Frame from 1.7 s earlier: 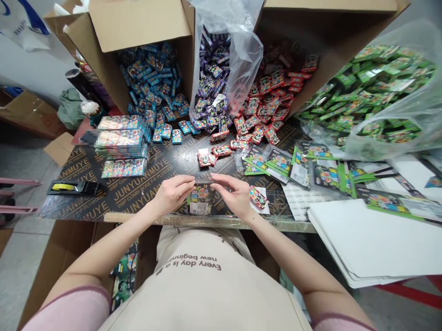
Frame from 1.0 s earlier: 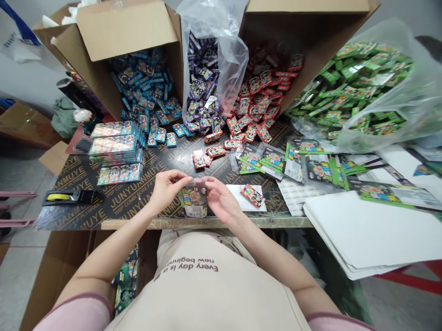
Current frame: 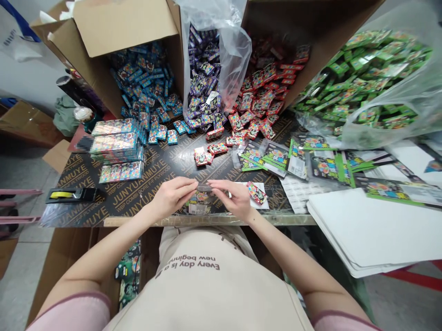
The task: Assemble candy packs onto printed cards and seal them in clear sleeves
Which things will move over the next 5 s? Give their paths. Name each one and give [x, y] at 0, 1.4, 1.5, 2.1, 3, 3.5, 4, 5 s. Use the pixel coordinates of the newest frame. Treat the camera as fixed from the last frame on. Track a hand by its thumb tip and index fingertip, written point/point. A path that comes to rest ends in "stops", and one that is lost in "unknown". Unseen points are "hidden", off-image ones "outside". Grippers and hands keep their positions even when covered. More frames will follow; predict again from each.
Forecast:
clear sleeve with printed card: [200, 199] [171, 178] [164, 180] [168, 182] [167, 184] [171, 185] stops
blue candy pack: [172, 137] [172, 137] [172, 137] [167, 154] [197, 186] [193, 180] hidden hidden
red candy pack: [203, 159] [203, 159] [203, 159] [203, 159] [203, 159] [203, 159] [198, 155] [219, 163]
left hand: [194, 191]/[201, 186] [146, 174]/[145, 173] [142, 184]/[138, 181] [164, 160]/[171, 163] [184, 194]/[182, 162] [185, 197]/[180, 164] [187, 191]/[180, 167] [185, 198]/[185, 172]
right hand: [213, 190]/[208, 188] [191, 177]/[191, 166] [179, 159]/[179, 145] [169, 164]/[169, 133] [198, 198]/[195, 172] [194, 197]/[196, 165] [199, 164]/[200, 147] [203, 147]/[203, 130]

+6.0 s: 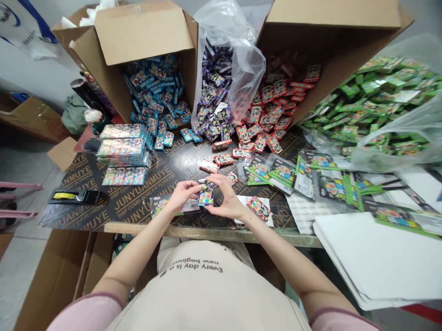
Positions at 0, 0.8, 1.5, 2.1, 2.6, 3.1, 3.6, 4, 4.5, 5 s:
clear sleeve with printed card: [174, 206] [181, 200] [182, 206] [186, 200] [180, 201] [185, 201] [177, 203] [181, 203] [174, 209] [183, 204]
red candy pack: [231, 178] [231, 178] [216, 192] [210, 196] hidden hidden hidden hidden hidden hidden
green candy pack: hidden hidden hidden hidden hidden hidden [291, 142] [226, 183] [212, 196] [208, 201]
green candy pack: hidden hidden hidden hidden hidden hidden [306, 126] [290, 143] stops
left hand: [203, 188]/[200, 188] [190, 210]/[186, 178] [190, 216]/[201, 193] [193, 210]/[193, 178] [192, 206]/[197, 187] [194, 207]/[198, 189] [195, 207]/[197, 189] [203, 190]/[204, 185] [209, 199]/[203, 188] [191, 215]/[191, 183]
right hand: [207, 203]/[207, 178] [203, 210]/[211, 180] [215, 202]/[220, 175] [208, 208]/[212, 179] [283, 143]/[293, 135] [331, 119]/[363, 120] [300, 144]/[299, 144] [232, 184]/[227, 179] [212, 208]/[216, 182] [207, 214]/[206, 188]

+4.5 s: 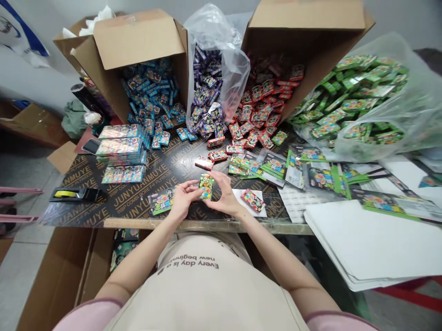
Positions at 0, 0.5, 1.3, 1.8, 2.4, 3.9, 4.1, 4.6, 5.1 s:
clear sleeve with printed card: [170, 200] [179, 196] [201, 196] [203, 198] [205, 200] [210, 200] [211, 202] [208, 209] [206, 217]
green candy pack: [206, 187] [203, 193] [203, 177] hidden hidden hidden hidden hidden hidden
red candy pack: [252, 200] [252, 200] [252, 200] [252, 200] [252, 200] hidden [252, 199] [255, 207] [260, 221]
left hand: [202, 188]/[198, 180] [187, 208]/[186, 177] [194, 173]/[197, 174] [201, 176]/[199, 176] [201, 180]/[202, 181] [207, 189]/[207, 192] [203, 189]/[215, 188] [202, 190]/[214, 188] [204, 193]/[207, 195]
right hand: [206, 198]/[208, 172] [203, 205]/[201, 180] [213, 169]/[216, 161] [213, 172]/[212, 173] [211, 176]/[212, 178] [232, 183]/[224, 180] [239, 185]/[238, 185] [242, 193]/[242, 195] [217, 193]/[223, 177]

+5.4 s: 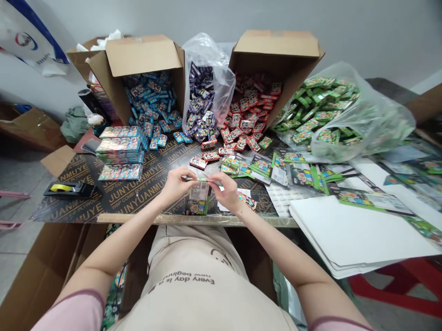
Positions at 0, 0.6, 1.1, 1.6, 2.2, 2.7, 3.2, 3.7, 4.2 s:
clear sleeve with printed card: [198, 197] [197, 198] [191, 198] [186, 188] [174, 199] [191, 190] [190, 191] [191, 192] [185, 192]
left hand: [200, 181]/[199, 181] [199, 183]/[194, 184] [197, 183]/[194, 186] [177, 178]/[175, 170] [189, 206]/[197, 192] [189, 178]/[190, 171] [194, 182]/[197, 180] [191, 184]/[194, 186] [194, 186]/[189, 187]
right hand: [209, 181]/[208, 181] [199, 179]/[206, 179] [193, 182]/[200, 178] [225, 168]/[222, 163] [244, 190]/[242, 192] [222, 174]/[228, 167] [206, 181]/[207, 174] [205, 168]/[212, 171] [192, 182]/[193, 170]

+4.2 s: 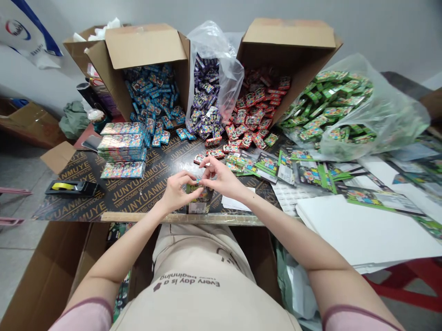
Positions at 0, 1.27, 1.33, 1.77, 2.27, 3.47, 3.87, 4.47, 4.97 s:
clear sleeve with printed card: [200, 198] [126, 167] stops
clear sleeve with printed card: hidden [271, 168] [267, 167] [281, 156] [187, 196] [184, 210] [189, 201] [186, 193] [187, 203]
left hand: [202, 187]/[197, 188] [136, 175]/[136, 166] [134, 174]/[134, 166] [167, 177]/[162, 166] unknown
right hand: [200, 183]/[201, 170] [261, 163]/[263, 157] [261, 165]/[262, 159] [275, 157]/[270, 158] [214, 171]/[205, 168] [193, 192]/[200, 191] [196, 179]/[194, 177] [203, 166]/[206, 165] [198, 195]/[195, 189]

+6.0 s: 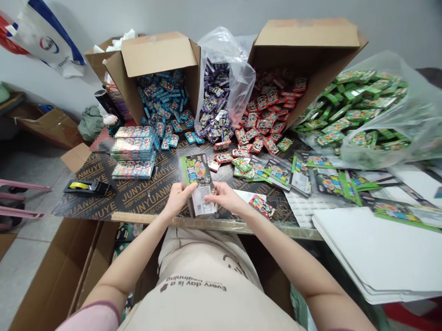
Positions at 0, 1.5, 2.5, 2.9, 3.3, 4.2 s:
clear sleeve with printed card: [198, 185] [205, 201] [190, 185] [177, 199] [169, 194] [176, 188]
blue candy pack: [190, 137] [190, 137] [190, 137] [192, 145] [194, 153] [200, 179]
left hand: [196, 186]/[196, 190] [203, 194]/[203, 192] [171, 176]/[171, 175] [176, 207]/[180, 190] [183, 201]/[189, 178] [200, 198]/[187, 162]
right hand: [203, 199]/[200, 191] [216, 192]/[213, 189] [190, 164]/[185, 156] [194, 146]/[183, 133] [194, 163]/[189, 147] [202, 194]/[200, 167]

